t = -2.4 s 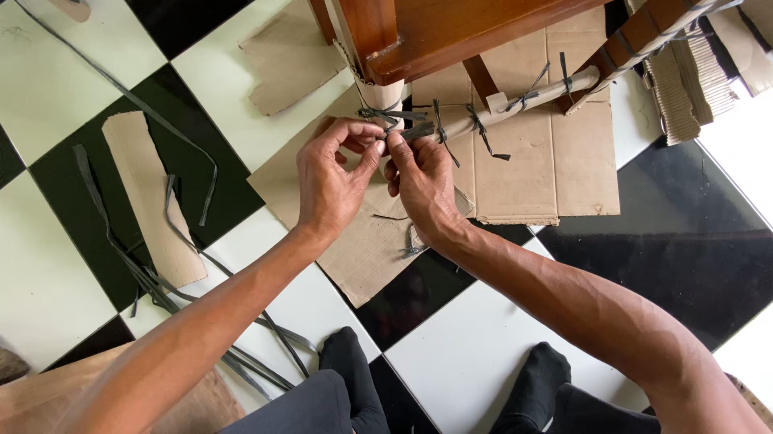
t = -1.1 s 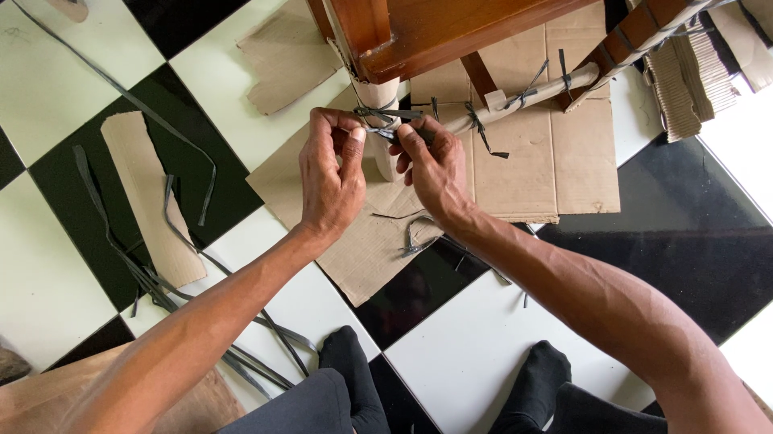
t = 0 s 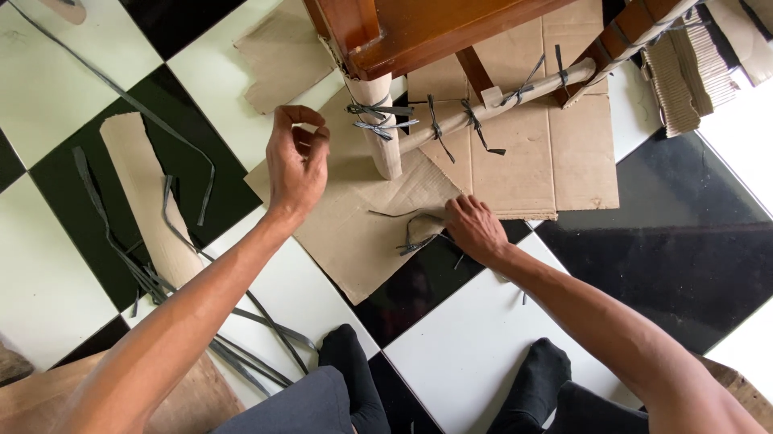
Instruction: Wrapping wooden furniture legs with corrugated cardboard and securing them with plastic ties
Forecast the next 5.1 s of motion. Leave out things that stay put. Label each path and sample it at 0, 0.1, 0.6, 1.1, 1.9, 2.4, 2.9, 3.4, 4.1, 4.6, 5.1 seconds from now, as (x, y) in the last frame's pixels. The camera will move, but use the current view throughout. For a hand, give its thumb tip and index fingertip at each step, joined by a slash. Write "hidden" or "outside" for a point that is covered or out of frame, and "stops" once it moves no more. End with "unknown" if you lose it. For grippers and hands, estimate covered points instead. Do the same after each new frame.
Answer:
thin dark plastic tie: (403, 213) (407, 216) (401, 216) (396, 200) (413, 105) (391, 127) (358, 160) (390, 152) (376, 161) (368, 163) (374, 156)
left hand: (324, 129)/(318, 120) (318, 133)/(311, 124) (314, 143)/(309, 132) (317, 146)/(311, 134) (340, 91)/(330, 51) (336, 106)/(353, 106) (367, 135)/(371, 153) (382, 150)/(383, 157) (390, 150)/(386, 159) (385, 150)/(382, 156) (388, 156)/(386, 152)
right hand: (450, 225)/(451, 209) (454, 224)/(454, 215) (445, 228)/(446, 214) (425, 204)/(423, 200) (437, 46)/(436, 64) (407, 103)/(405, 112) (408, 149)/(399, 154) (393, 178)/(382, 186) (386, 160)/(382, 177) (384, 174)/(382, 198) (393, 173)/(391, 199)

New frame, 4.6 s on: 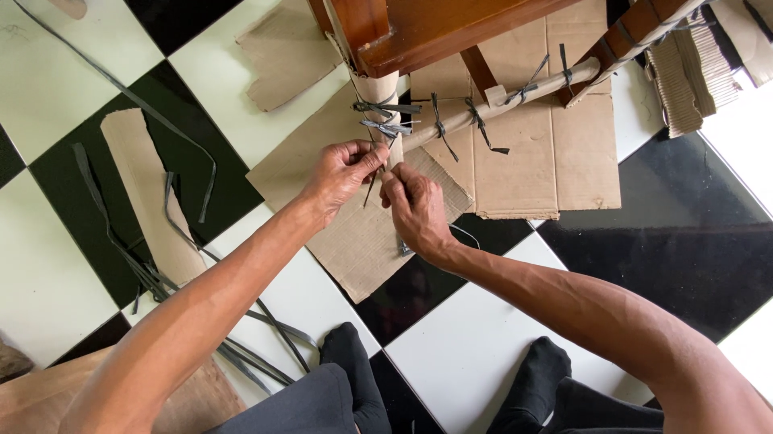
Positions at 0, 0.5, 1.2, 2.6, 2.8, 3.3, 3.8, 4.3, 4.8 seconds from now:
thin dark plastic tie: (378, 164) (390, 159) (391, 150) (383, 139) (382, 140) (381, 141) (384, 139) (388, 140) (388, 149)
left hand: (388, 150)/(384, 156) (391, 156)/(389, 152) (380, 148)/(377, 162) (351, 139)/(346, 142) (351, 140)/(343, 142) (351, 148)/(346, 152) (355, 148)/(352, 150) (375, 147)/(374, 145) (387, 145)/(388, 146)
right hand: (388, 174)/(385, 198) (396, 174)/(394, 199) (404, 150)/(395, 162) (423, 134)/(421, 141) (427, 140)/(421, 144) (395, 150)/(404, 134) (401, 141)/(404, 142) (402, 144)/(400, 147) (391, 160)/(389, 168)

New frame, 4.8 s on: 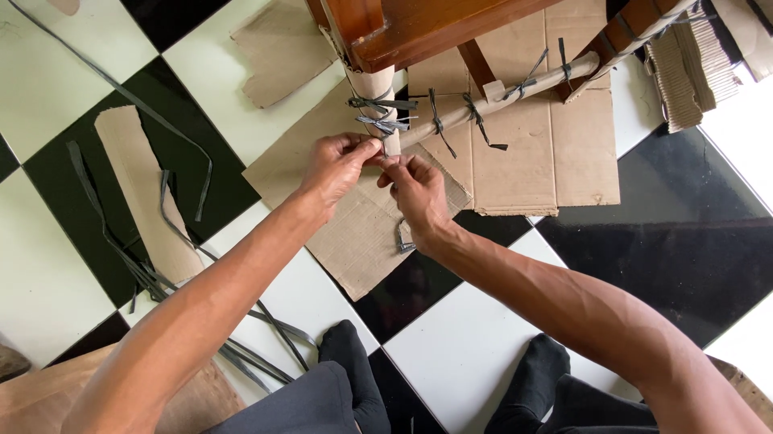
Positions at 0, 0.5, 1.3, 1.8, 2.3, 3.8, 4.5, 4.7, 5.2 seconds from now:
dark grey plastic tie: (400, 228) (400, 228) (400, 228) (400, 228) (400, 228) (449, 211) (519, 29) (472, 50) (415, 97)
left hand: (383, 145)/(384, 146) (376, 145)/(378, 150) (381, 148)/(381, 150) (380, 151)/(382, 143) (377, 145)/(372, 145) (291, 238)/(290, 228) (371, 153)/(373, 149) (380, 131)/(386, 125) (353, 112)/(354, 112)
right hand: (386, 160)/(385, 168) (386, 159)/(384, 162) (391, 149)/(386, 152) (392, 141)/(387, 152) (406, 139)/(398, 149) (436, 220)/(439, 214) (456, 73)/(462, 77) (437, 80)/(439, 77) (393, 114)/(389, 113)

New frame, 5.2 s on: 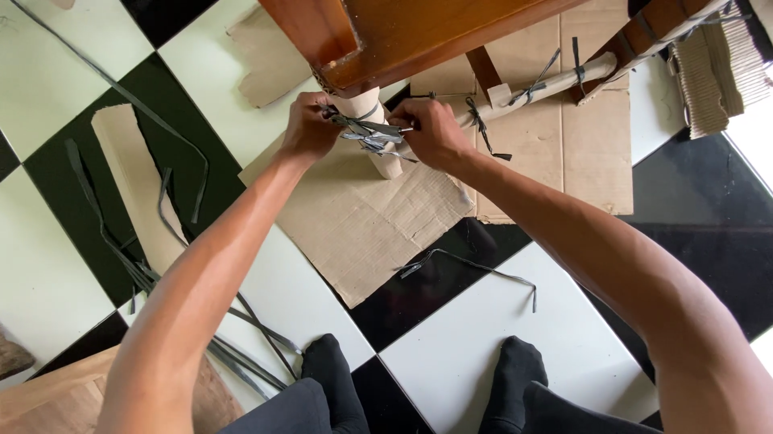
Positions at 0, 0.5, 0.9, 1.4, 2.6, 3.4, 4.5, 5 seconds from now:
dark grey plastic tie: (405, 127) (346, 143) (337, 149) (333, 151) (344, 168) (344, 181) (377, 185) (377, 181)
left hand: (348, 120)/(349, 120) (340, 150)/(341, 148) (329, 160)/(332, 161) (328, 164)/(326, 168) (344, 198)/(346, 199) (381, 204)/(386, 201) (371, 179)/(372, 171) (375, 168)/(372, 193)
right hand: (392, 124)/(387, 122) (410, 177)/(391, 174) (416, 183)/(384, 170) (394, 182)/(389, 178) (380, 181)/(378, 179) (375, 176)/(373, 172) (386, 187)/(383, 180) (382, 179)/(387, 176)

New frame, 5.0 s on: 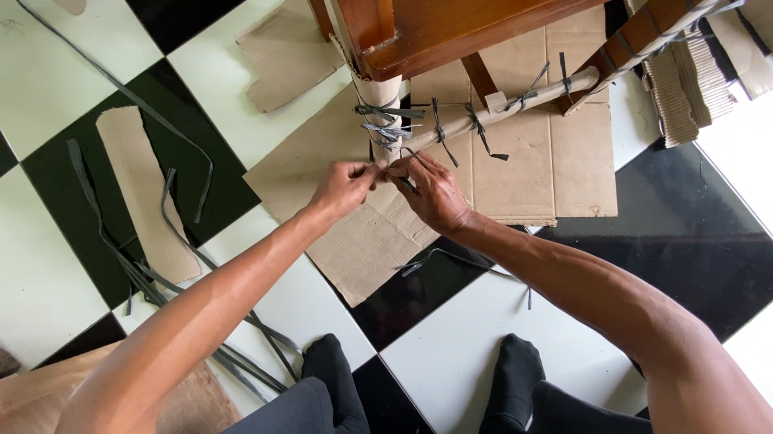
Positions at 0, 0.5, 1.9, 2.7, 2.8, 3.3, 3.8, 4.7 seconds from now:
dark grey plastic tie: (390, 172) (388, 173) (383, 163) stops
left hand: (381, 168)/(377, 192) (381, 168)/(376, 169) (358, 143)/(355, 149) (353, 130)/(352, 135) (352, 128)/(351, 133) (358, 137)/(355, 142) (376, 156)/(371, 154) (376, 159)/(375, 160)
right hand: (389, 177)/(394, 174) (388, 177)/(393, 173) (392, 183)/(381, 182) (396, 181)/(388, 187) (400, 181)/(391, 186) (410, 171)/(401, 174) (412, 171)/(402, 173) (395, 164)/(386, 169)

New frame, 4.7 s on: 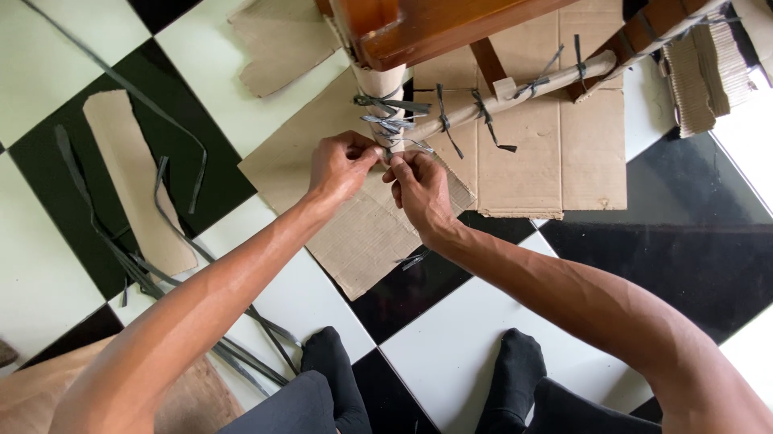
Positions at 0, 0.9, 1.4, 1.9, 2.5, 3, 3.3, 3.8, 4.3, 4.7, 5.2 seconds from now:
corrugated cardboard strip: (697, 76) (697, 76) (697, 76) (697, 76) (697, 76) (697, 76) (697, 76) (697, 76) (697, 76) outside outside
left hand: (378, 152)/(376, 153) (383, 152)/(378, 159) (386, 156)/(381, 160) (382, 157)/(376, 159) (377, 159)/(372, 162) (375, 163)/(374, 156) (377, 161)/(374, 159) (366, 152)/(361, 144) (422, 262)/(421, 245) (602, 195)/(575, 161) (620, 209)/(564, 168)
right hand: (398, 160)/(388, 164) (374, 161)/(371, 169) (381, 158)/(378, 159) (383, 160)/(380, 155) (383, 160)/(385, 159) (391, 161)/(391, 161) (389, 163)/(388, 163) (392, 163)/(392, 165) (638, 171)/(629, 174) (702, 99)/(708, 88) (706, 85)/(716, 80)

